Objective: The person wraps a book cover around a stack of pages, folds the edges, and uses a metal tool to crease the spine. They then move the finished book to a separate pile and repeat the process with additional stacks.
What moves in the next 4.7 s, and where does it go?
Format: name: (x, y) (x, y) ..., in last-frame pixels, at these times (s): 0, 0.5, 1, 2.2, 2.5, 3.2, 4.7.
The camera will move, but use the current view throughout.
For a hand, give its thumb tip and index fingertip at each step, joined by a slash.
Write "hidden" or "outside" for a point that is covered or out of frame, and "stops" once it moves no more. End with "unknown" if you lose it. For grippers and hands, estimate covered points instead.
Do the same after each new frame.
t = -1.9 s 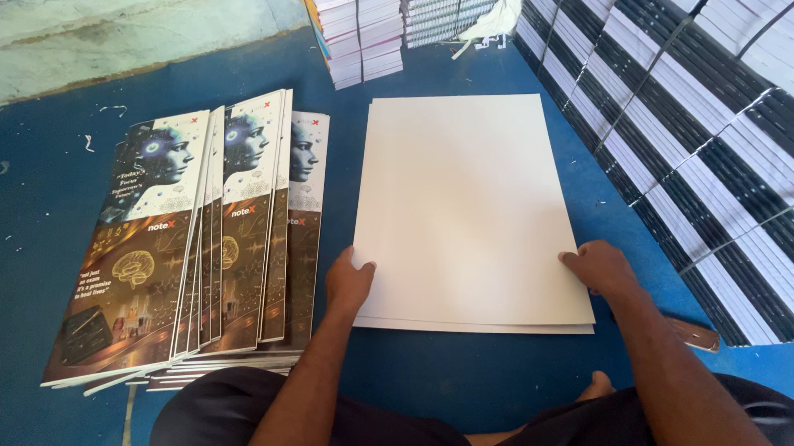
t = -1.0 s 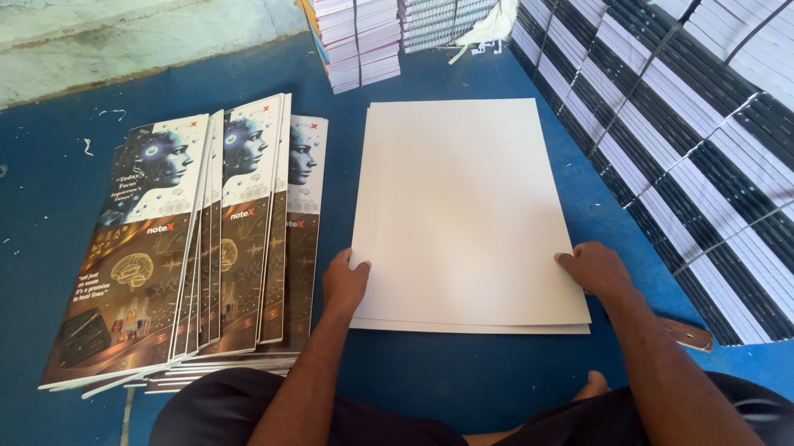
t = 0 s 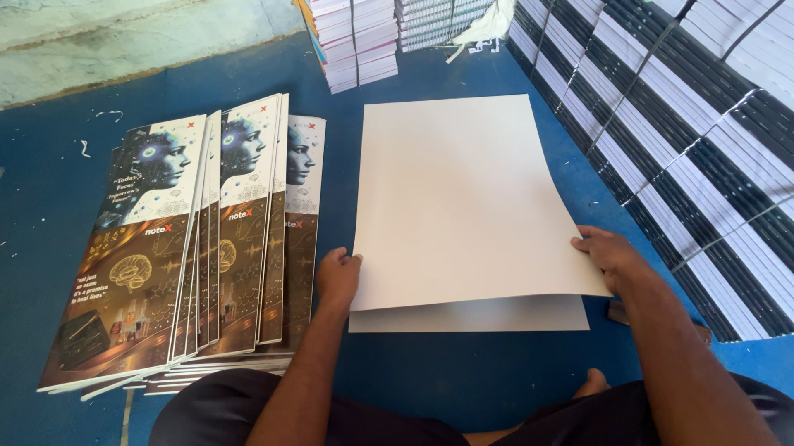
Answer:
printed notebook cover sheet with white inside: (462, 201) (468, 210) (479, 213) (484, 212) (477, 212) (467, 210) (443, 189)
left hand: (359, 259)/(344, 251) (364, 266)/(361, 249) (375, 269)/(369, 246) (394, 268)/(387, 244) (398, 269)/(390, 246) (395, 271)/(393, 246) (409, 225)/(412, 236)
right hand: (575, 239)/(573, 231) (574, 243)/(580, 243) (582, 231)/(591, 218) (571, 194)/(563, 186) (550, 200)/(546, 188) (487, 224)/(478, 198) (438, 240)/(427, 223)

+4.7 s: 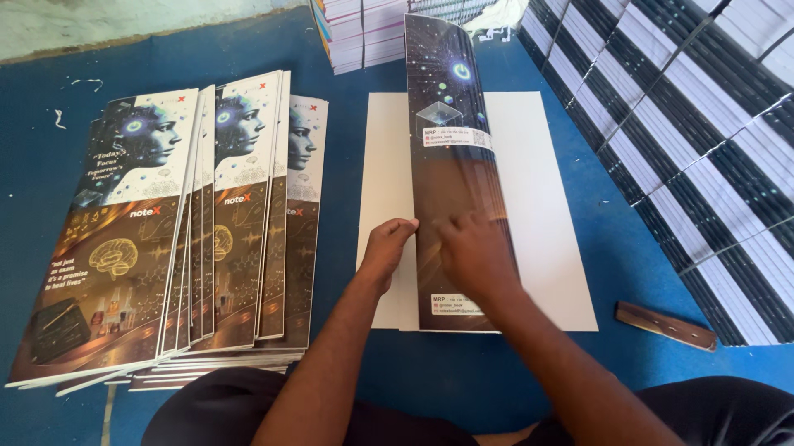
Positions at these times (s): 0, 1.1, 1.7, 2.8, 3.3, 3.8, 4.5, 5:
left hand: (415, 222)/(418, 234) (407, 221)/(405, 225) (402, 238)/(386, 222) (401, 239)/(388, 221) (399, 240)/(390, 221) (398, 238)/(401, 219) (431, 229)/(421, 210) (429, 233)/(435, 186)
right hand: (448, 239)/(437, 221) (459, 194)/(482, 157) (448, 207)/(470, 167) (444, 210)/(466, 169) (443, 210)/(464, 171) (444, 212)/(464, 172) (444, 209)/(463, 174) (447, 204)/(457, 166)

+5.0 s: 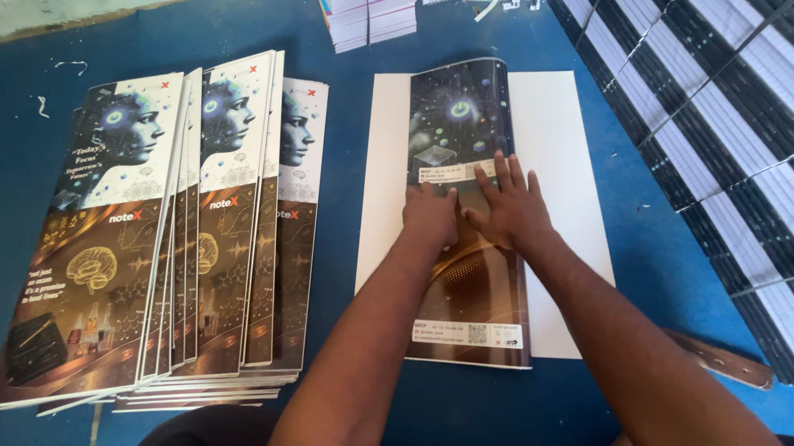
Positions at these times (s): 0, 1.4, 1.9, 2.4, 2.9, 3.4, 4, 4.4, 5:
printed notebook cover sheet with white inside: (464, 201) (455, 193) (454, 194) (454, 195) (454, 194) (454, 192) (451, 194) stops
flat brown creasing tool: (722, 359) (722, 359) (722, 359) (723, 344) (694, 293) (684, 288) (512, 198) (494, 212) (497, 157)
left hand: (445, 243)/(452, 189) (455, 253)/(437, 190) (455, 252)/(437, 193) (457, 256)/(438, 194) (457, 253)/(438, 190) stops
right hand: (466, 210)/(478, 165) (615, 242)/(616, 232) (688, 339)/(692, 322) (665, 315)/(681, 309) (646, 276)/(663, 264) (665, 293)/(677, 275) (524, 206)/(508, 186) (502, 232)/(481, 207) (509, 171)/(498, 149)

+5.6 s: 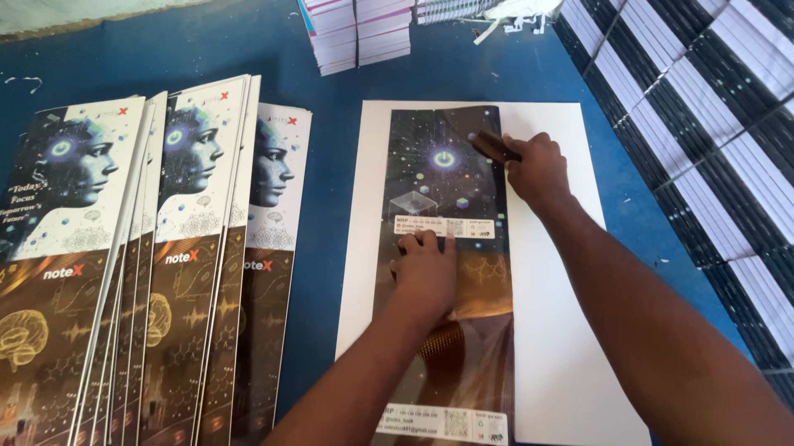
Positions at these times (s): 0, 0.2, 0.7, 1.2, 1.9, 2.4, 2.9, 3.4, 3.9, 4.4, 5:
flat brown creasing tool: (499, 150) (499, 133) (496, 117) (496, 134) (495, 203) (496, 256) (498, 311) (498, 361) (495, 429) outside (644, 431)
left hand: (449, 313)/(448, 237) (450, 303)/(447, 232) (448, 319)/(445, 236) (448, 316)/(445, 235) (449, 307)/(443, 234) (449, 310)/(438, 233) (443, 307)/(435, 232) (440, 298)/(434, 235) (443, 313)/(436, 241) (444, 313)/(438, 239) (441, 299)/(434, 261)
right hand: (509, 165)/(506, 138) (508, 150)/(507, 123) (503, 129)/(502, 109) (509, 148)/(504, 126) (509, 212)/(501, 189) (511, 259)/(499, 238) (513, 316)/(503, 288) (512, 367)/(506, 340) (511, 421)/(496, 395) outside/(495, 444) (630, 415)/(614, 381)

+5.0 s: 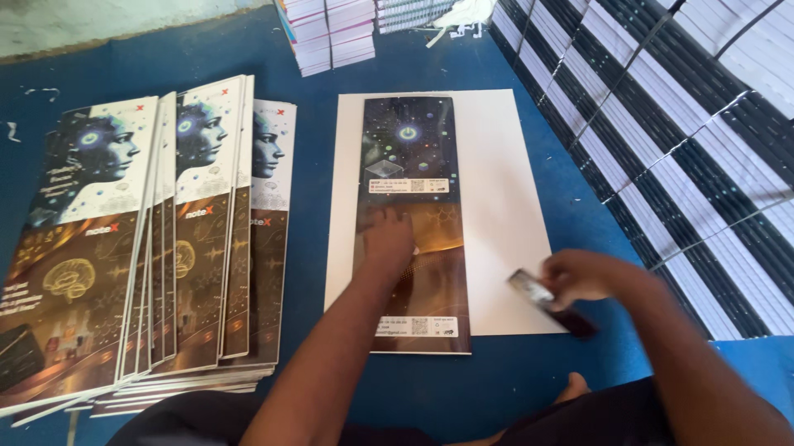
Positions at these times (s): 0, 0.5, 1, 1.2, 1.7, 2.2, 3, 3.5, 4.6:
printed notebook cover sheet with white inside: (413, 213) (410, 214) (403, 216) (403, 218) (387, 198) (301, 178) (133, 214) (152, 224) (152, 224)
printed notebook cover sheet with white inside: (493, 208) (493, 208) (493, 208) (493, 208) (493, 208) (493, 208) (406, 223) (411, 220) (432, 217)
flat brown creasing tool: (551, 304) (644, 355) (619, 363) stops
left hand: (410, 246)/(403, 216) (413, 243)/(413, 237) (462, 272)/(412, 223) (464, 271)/(415, 221) (428, 226)/(422, 217) (265, 161)/(267, 139) (76, 237)/(56, 213) (118, 218)/(86, 199) (337, 242)/(328, 220)
right hand: (552, 311)/(542, 290) (655, 342)/(639, 333) (554, 286)/(565, 283) (547, 285)/(562, 282) (542, 281)/(562, 281) (542, 280)/(561, 282) (524, 269)/(559, 260) (536, 261)/(550, 266) (545, 240)/(549, 255)

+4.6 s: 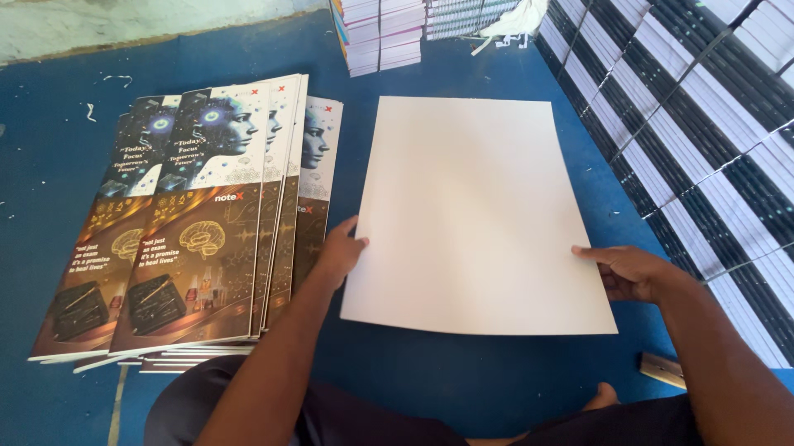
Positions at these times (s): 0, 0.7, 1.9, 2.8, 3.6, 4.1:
printed notebook cover sheet with white inside: (471, 211) (489, 218) (467, 215) (445, 197) (423, 191) (424, 192)
left hand: (366, 240)/(359, 219) (373, 245)/(370, 235) (400, 252)/(396, 243) (410, 203)/(412, 221) (416, 214)/(413, 224) (415, 217)/(399, 218)
right hand: (575, 251)/(578, 267) (587, 237)/(595, 252) (490, 205)/(498, 214) (418, 238)/(422, 225) (454, 204)/(477, 158) (452, 208)/(477, 167)

